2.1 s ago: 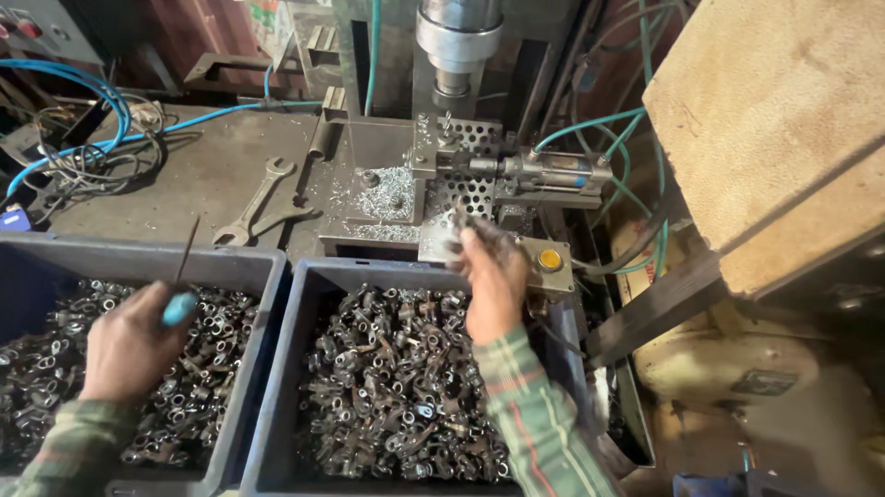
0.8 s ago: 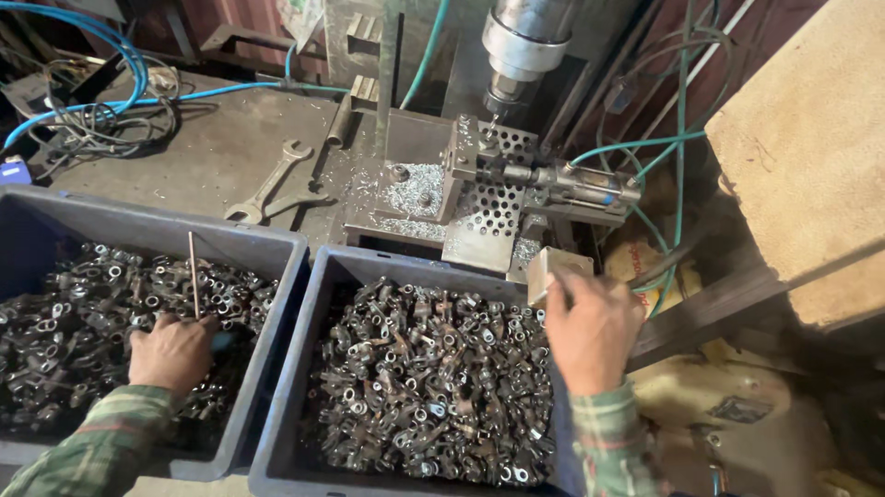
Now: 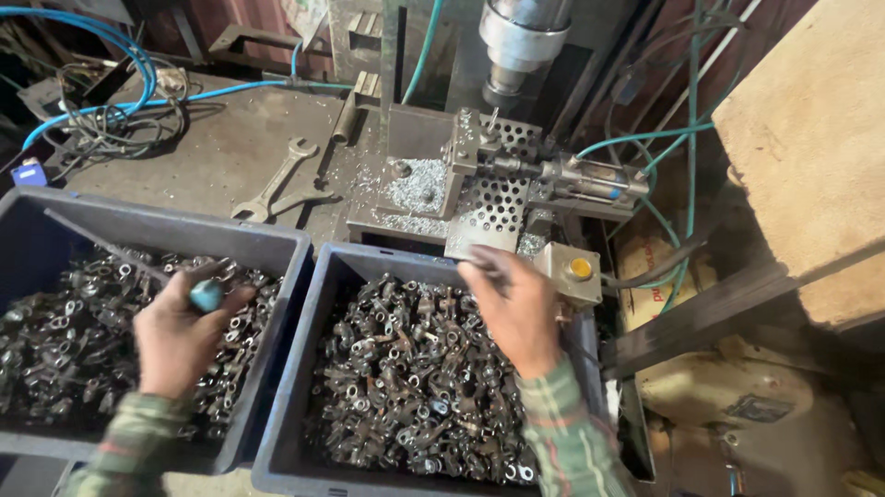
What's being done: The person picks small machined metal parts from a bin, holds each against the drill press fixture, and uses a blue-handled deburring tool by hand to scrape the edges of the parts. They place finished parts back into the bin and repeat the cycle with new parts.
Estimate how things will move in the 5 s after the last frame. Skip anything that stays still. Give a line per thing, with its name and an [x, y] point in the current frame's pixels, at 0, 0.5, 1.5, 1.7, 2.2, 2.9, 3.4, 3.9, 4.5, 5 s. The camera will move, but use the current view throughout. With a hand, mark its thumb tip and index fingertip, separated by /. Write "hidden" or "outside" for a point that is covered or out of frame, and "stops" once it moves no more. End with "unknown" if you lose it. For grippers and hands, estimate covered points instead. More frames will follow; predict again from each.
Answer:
blue-handled deburring tool: [177, 283] [386, 272] [379, 260] [382, 261] [387, 264] [371, 252] [450, 175] [490, 127] [483, 115] [481, 112]
small machined metal part: [217, 272] [444, 258] [448, 272] [426, 270] [418, 281] [418, 287] [422, 289] [424, 289] [421, 290] [433, 281]
left hand: [249, 294]/[223, 266] [445, 300]/[423, 287] [400, 287]/[357, 220] [396, 287]/[372, 224] [397, 277]/[386, 240] [390, 254]/[375, 230] [465, 181]/[439, 179] [488, 143]/[470, 125] [489, 131]/[469, 121] [490, 129]/[473, 123]
right hand: [468, 270]/[476, 250] [454, 280]/[444, 260] [455, 274]/[451, 258] [424, 293]/[433, 262] [418, 306]/[422, 274] [414, 305]/[422, 274] [413, 302]/[424, 266] [413, 304]/[424, 265] [415, 304]/[426, 274] [425, 288]/[431, 260]

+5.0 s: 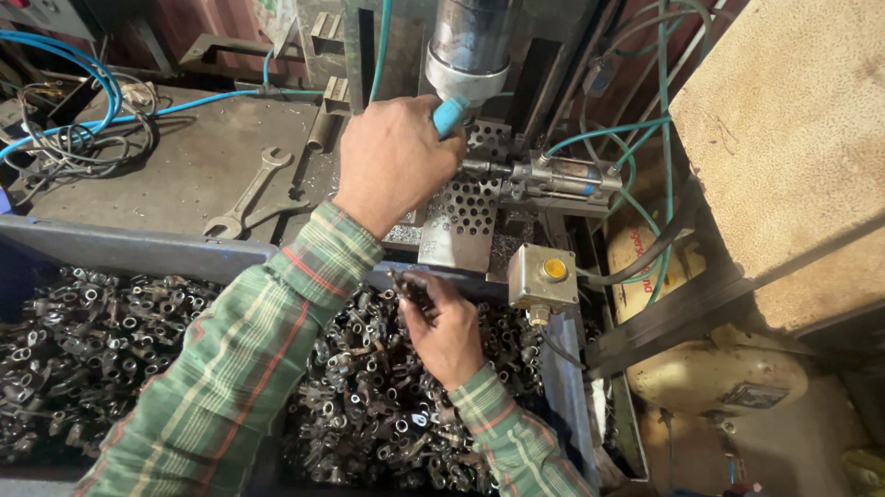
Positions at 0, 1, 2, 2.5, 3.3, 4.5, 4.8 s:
blue-handled deburring tool: [447, 119] [297, 203] [214, 362] [217, 363] [211, 366] [344, 252] [296, 261]
small machined metal part: [411, 293] [461, 244] [469, 168] stops
small machined metal part: hidden hidden hidden hidden hidden [386, 275] [381, 300]
left hand: [457, 136]/[440, 131] [319, 212]/[297, 202] [222, 394]/[225, 397] [226, 396]/[238, 395] [213, 399]/[223, 395] [374, 287]/[366, 264] [330, 271]/[323, 262]
right hand: [405, 299]/[410, 271] [464, 253]/[470, 238] [476, 180]/[470, 177] [528, 280]/[556, 271] [344, 375]/[361, 366] [424, 279]/[409, 263] [395, 313]/[385, 296]

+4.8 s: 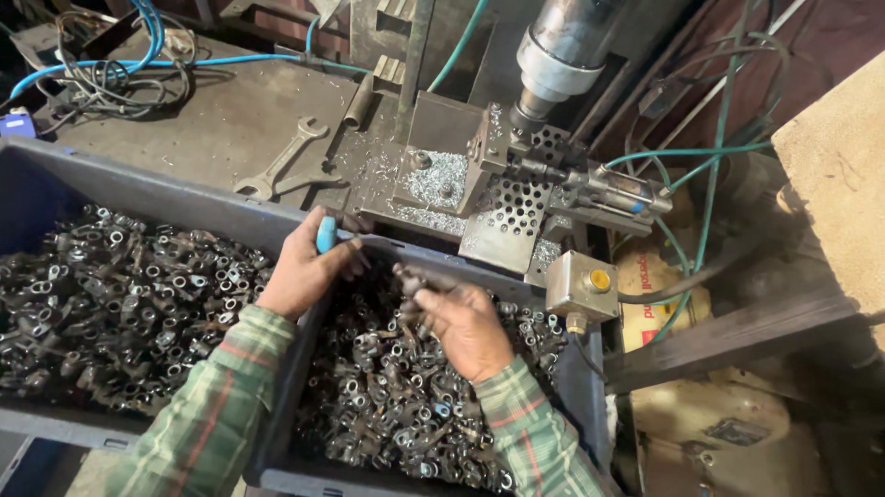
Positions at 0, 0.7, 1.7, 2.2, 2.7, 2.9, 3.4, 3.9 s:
blue-handled deburring tool: [326, 232] [349, 247] [340, 245] [305, 228] [340, 171] [387, 176] [505, 154] [549, 143]
small machined metal part: [409, 283] [384, 337] [382, 335] stops
left hand: [360, 247]/[353, 236] [367, 266]/[360, 251] [358, 258]/[340, 211] [335, 228]/[336, 228] [363, 183]/[336, 155] [403, 182]/[386, 179] [498, 172]/[481, 161] [523, 156]/[513, 151]
right hand: [423, 298]/[412, 280] [390, 348]/[374, 320] [374, 345]/[379, 333] stops

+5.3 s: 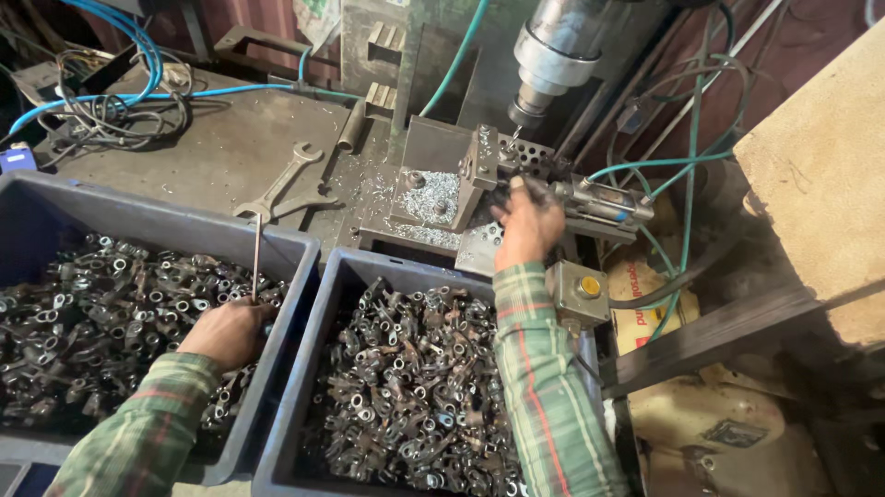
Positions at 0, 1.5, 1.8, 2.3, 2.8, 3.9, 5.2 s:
blue-handled deburring tool: [256, 295] [254, 292] [254, 291] [242, 294] [289, 274] [349, 258] [370, 269]
small machined metal part: hidden hidden hidden hidden [324, 262] [415, 303] [396, 319]
left hand: [257, 321]/[281, 300] [259, 317]/[281, 301] [256, 318]/[280, 305] [262, 329]/[263, 300] [321, 271]/[313, 249] [363, 268]/[366, 247] [384, 279]/[377, 237]
right hand: [518, 182]/[525, 181] [566, 276]/[592, 272] [426, 319]/[442, 312] [386, 354]/[411, 351] [403, 307]/[390, 297] [413, 317]/[411, 293] [407, 336]/[391, 312]

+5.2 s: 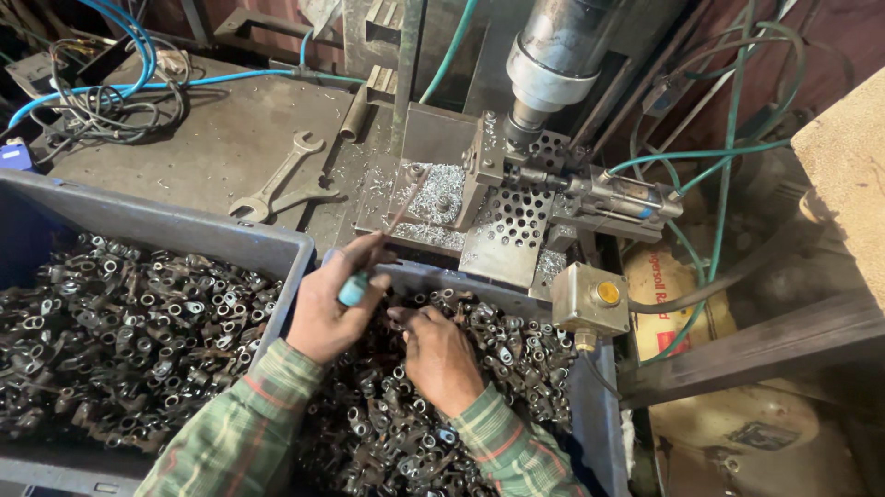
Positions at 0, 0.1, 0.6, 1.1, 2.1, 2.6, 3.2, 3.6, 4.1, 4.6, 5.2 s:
blue-handled deburring tool: [368, 269] [375, 268] [368, 249] [363, 227] [498, 133] [325, 197] [243, 326] [241, 339] [245, 347] [203, 319] [182, 243]
small machined metal part: [400, 319] [398, 319] [395, 319] [399, 313] [390, 314] [443, 273] [523, 176] stops
left hand: [384, 280]/[375, 235] [392, 282]/[377, 226] [400, 264]/[388, 227] [393, 231]/[373, 231] [493, 154]/[485, 138] [340, 224]/[343, 211] [240, 361]/[264, 322] [232, 360]/[234, 364] [226, 358]/[247, 334] [233, 332]/[209, 327] [225, 243]/[204, 236]
right hand: [411, 336]/[394, 311] [412, 337]/[398, 314] [411, 338]/[401, 318] [406, 334]/[391, 307] [395, 335]/[381, 307] [440, 283]/[435, 267] [527, 174]/[531, 172] [526, 178]/[525, 172] [556, 298]/[586, 277] [560, 300]/[601, 291] [445, 299]/[456, 262]

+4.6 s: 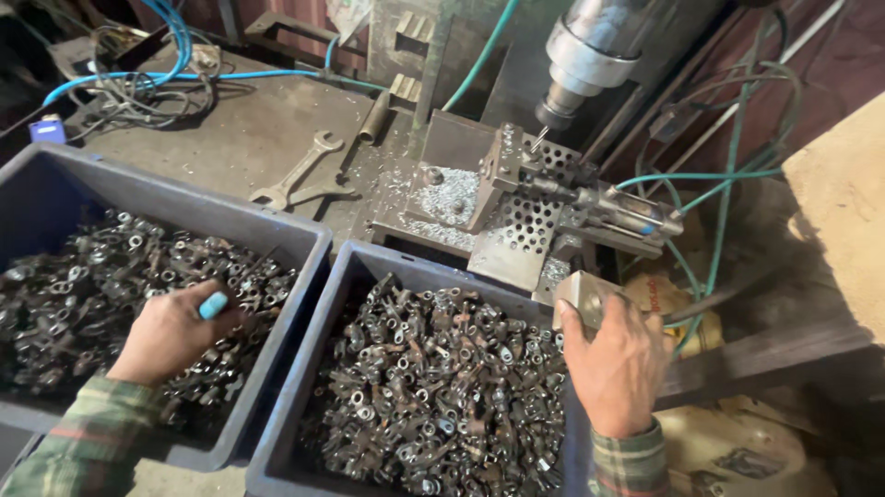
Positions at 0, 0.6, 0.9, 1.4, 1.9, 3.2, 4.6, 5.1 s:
blue-handled deburring tool: [219, 302] [219, 223] [264, 222] [378, 275] [298, 207] [287, 217] [288, 218] [449, 170]
small machined metal part: hidden [280, 232] [326, 234] [415, 303] [403, 304] [408, 312] [418, 310] [447, 301]
left hand: [245, 317]/[222, 310] [258, 226]/[239, 219] [309, 229]/[295, 229] [406, 284]/[396, 279] [314, 207]/[295, 190] [311, 220]/[293, 211] [309, 211]/[290, 206] [461, 183]/[429, 175]
right hand: [562, 307]/[602, 302] [454, 298]/[466, 265] [407, 312]/[430, 258] [423, 315]/[428, 275] [402, 321]/[405, 293] [401, 325]/[405, 301] [409, 317]/[416, 295] [444, 313]/[446, 283]

